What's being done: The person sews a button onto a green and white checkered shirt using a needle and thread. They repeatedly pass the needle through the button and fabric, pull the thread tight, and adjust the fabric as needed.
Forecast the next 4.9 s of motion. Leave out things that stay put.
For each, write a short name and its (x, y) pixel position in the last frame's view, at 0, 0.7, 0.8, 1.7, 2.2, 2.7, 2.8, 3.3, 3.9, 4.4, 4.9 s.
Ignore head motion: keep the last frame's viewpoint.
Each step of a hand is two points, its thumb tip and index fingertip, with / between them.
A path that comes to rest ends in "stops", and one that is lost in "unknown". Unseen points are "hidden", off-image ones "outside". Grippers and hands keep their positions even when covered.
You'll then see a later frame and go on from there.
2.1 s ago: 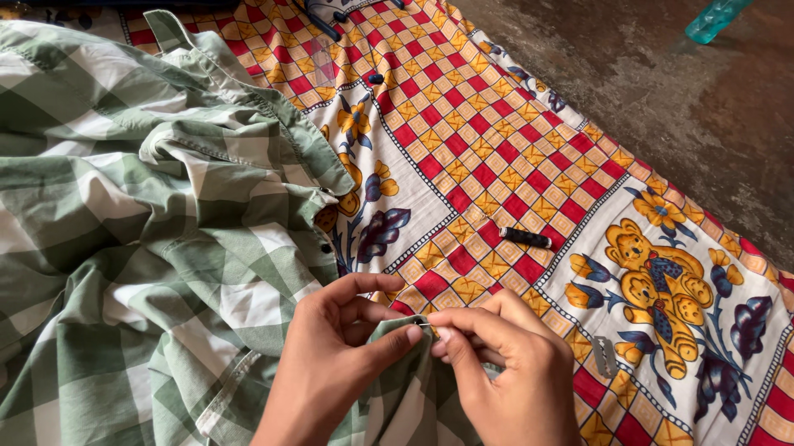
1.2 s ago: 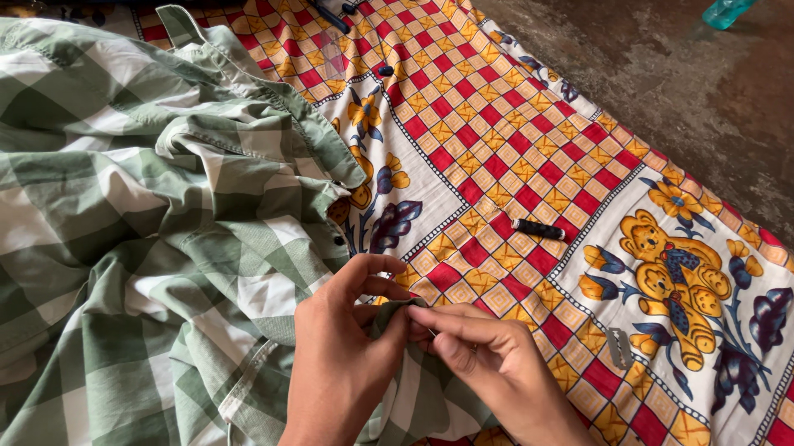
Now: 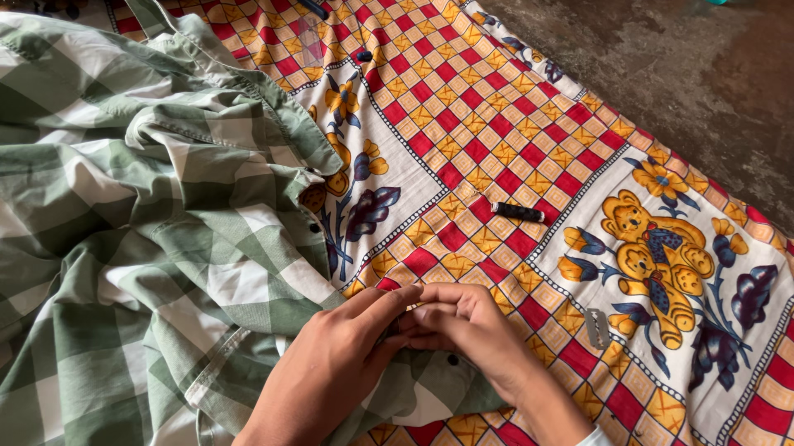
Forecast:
green and white checkered shirt: (176, 229) (159, 234) (153, 229) stops
sewing needle with black thread: (413, 306) hidden hidden (443, 269) (448, 265) (497, 236) (500, 227) (484, 225) (460, 233) (449, 261) (438, 292)
left hand: (404, 342)/(419, 289) (411, 304)/(397, 251) (411, 310)/(402, 249) (406, 308)/(400, 248) (393, 299)/(386, 242) (394, 301)/(392, 242) (394, 302)/(394, 241) (410, 321)/(411, 241) (420, 341)/(427, 276) (406, 327)/(409, 259) (403, 336)/(410, 265)
right hand: (419, 308)/(399, 305) (461, 279)/(445, 287) (448, 290)/(440, 294) (461, 269)/(438, 272) (469, 259)/(451, 268) (509, 234)/(495, 235) (510, 222)/(492, 228) (484, 231)/(475, 220) (462, 234)/(459, 226) (443, 331)/(432, 305) (448, 331)/(437, 316)

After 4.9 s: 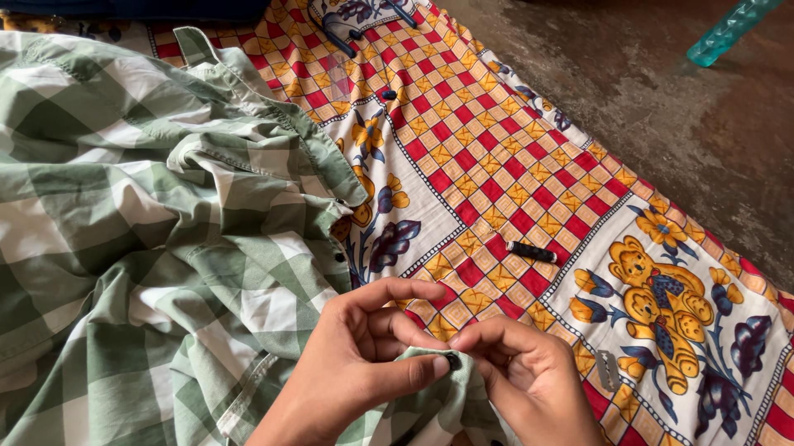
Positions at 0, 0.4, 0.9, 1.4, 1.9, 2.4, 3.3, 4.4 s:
green and white checkered shirt: (200, 249) (200, 250) (193, 252) (189, 254) (203, 250) (211, 251) (211, 247) (203, 268)
sewing needle with black thread: (461, 325) (451, 352) (439, 358) (429, 362) (420, 367) (412, 376) (429, 374) (426, 345)
left hand: (438, 370)/(442, 298) (431, 369)/(437, 304) (429, 366)/(439, 298) (432, 368)/(434, 310) (418, 377)/(415, 330) (409, 387)/(400, 345) (431, 384)/(421, 346) (414, 359)/(413, 332)
right hand: (471, 365)/(461, 349) (480, 355)/(468, 346) (465, 380)/(450, 354) (471, 373)/(454, 355) (444, 384)/(431, 365) (437, 389)/(426, 379) (447, 385)/(437, 380) (448, 362)/(437, 348)

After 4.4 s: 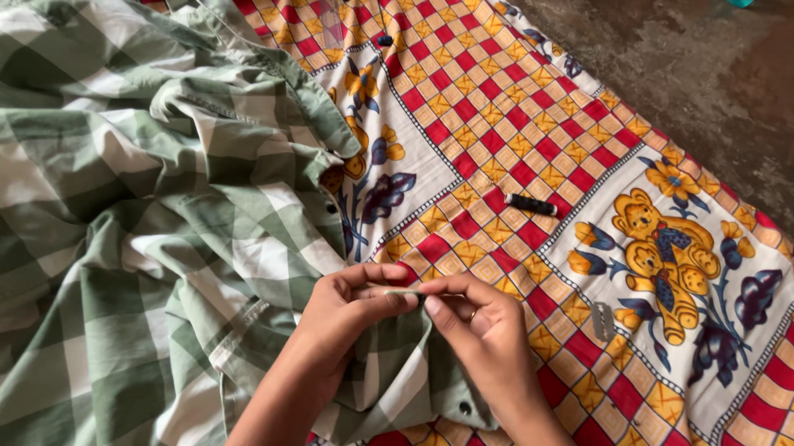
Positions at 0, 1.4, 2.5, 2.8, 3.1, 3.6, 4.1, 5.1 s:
green and white checkered shirt: (190, 211) (177, 207) (179, 202) (174, 203) (178, 198) (187, 193) (186, 196) (173, 199)
sewing needle with black thread: (413, 291) (434, 296) (507, 250) (469, 265) (425, 282) (423, 276) (418, 281) (404, 281)
left hand: (399, 302)/(401, 279) (424, 300)/(415, 267) (385, 270)/(371, 265) (388, 271)/(374, 259) (392, 274)/(384, 250) (397, 277)/(391, 250) (403, 286)/(390, 251) (376, 261)/(363, 228)
right hand: (433, 307)/(424, 294) (444, 305)/(448, 291) (517, 248)/(513, 241) (482, 270)/(477, 260) (446, 282)/(438, 273) (443, 277)/(436, 256) (438, 284)/(430, 270) (409, 296)/(387, 267)

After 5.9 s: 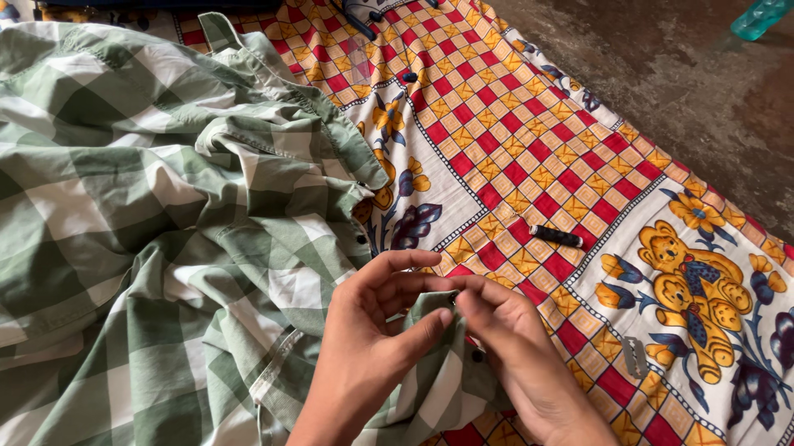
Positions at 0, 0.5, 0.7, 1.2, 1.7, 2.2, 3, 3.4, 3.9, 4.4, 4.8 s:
sewing needle with black thread: (455, 294) (462, 277) (465, 270) (578, 204) (550, 200) (473, 298) (463, 310) (466, 311) (462, 307) hidden hidden
left hand: (446, 318)/(438, 263) (454, 313)/(440, 260) (451, 307)/(431, 258) (455, 323)/(445, 274) (456, 323)/(446, 283) (430, 305)/(410, 252) (440, 328)/(439, 264) (443, 322)/(438, 269) (440, 319)/(452, 310) (453, 341)/(451, 323) (438, 323)/(440, 304)
right hand: (467, 296)/(438, 291) (477, 286)/(462, 277) (483, 272)/(473, 270) (583, 195)/(587, 193) (551, 199)/(554, 197) (484, 293)/(485, 290) (479, 319)/(469, 312) (478, 320)/(468, 317) (473, 317)/(464, 311) (471, 347)/(458, 316) (451, 321)/(455, 302)

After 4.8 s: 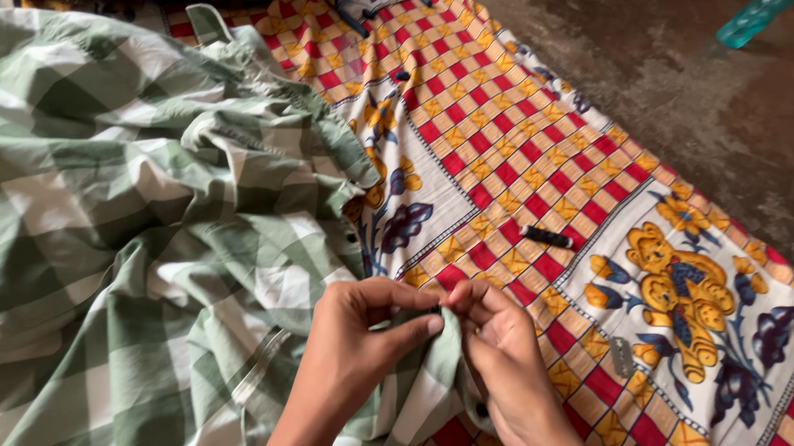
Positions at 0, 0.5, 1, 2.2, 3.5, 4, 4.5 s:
sewing needle with black thread: hidden hidden hidden hidden (437, 307) (427, 302) (417, 298)
left hand: (435, 323)/(438, 305) (435, 310)/(426, 294) (439, 319)/(435, 304) (406, 317)/(397, 301) (424, 306)/(421, 285) (425, 317)/(432, 307) (408, 302)/(410, 289)
right hand: (448, 322)/(452, 302) (441, 308)/(447, 298) (467, 305)/(467, 304) (505, 305)/(497, 287) (444, 311)/(470, 308) (446, 312)/(466, 316) (428, 326)/(426, 294)

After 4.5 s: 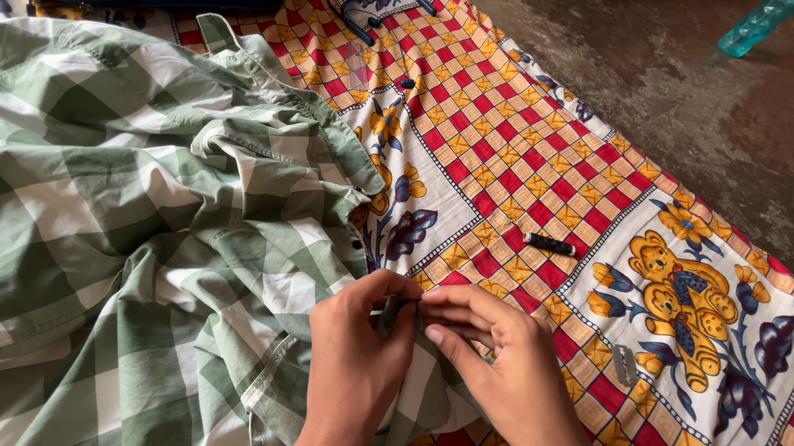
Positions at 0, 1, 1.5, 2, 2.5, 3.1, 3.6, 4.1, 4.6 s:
green and white checkered shirt: (217, 239) (227, 233) (233, 230) (235, 234) (237, 234) (240, 233) (236, 238) (227, 250) (217, 232)
sewing needle with black thread: (419, 301) (470, 286) (492, 280) (538, 253) (536, 275) (509, 364) (485, 330) (447, 314) (434, 338)
left hand: (410, 305)/(412, 293) (458, 328)/(454, 311) (449, 324)/(451, 276) (468, 348)/(469, 277) (487, 376)/(492, 291) (490, 382)/(495, 296) (465, 347)/(469, 302) (444, 294)/(455, 281) (424, 322)/(432, 305)
right hand: (430, 330)/(428, 297) (471, 298)/(447, 299) (512, 286)/(494, 276) (546, 258)/(543, 254) (550, 285)/(522, 297) (549, 386)/(531, 381) (506, 345)/(495, 341) (447, 314)/(459, 295) (455, 390)/(450, 351)

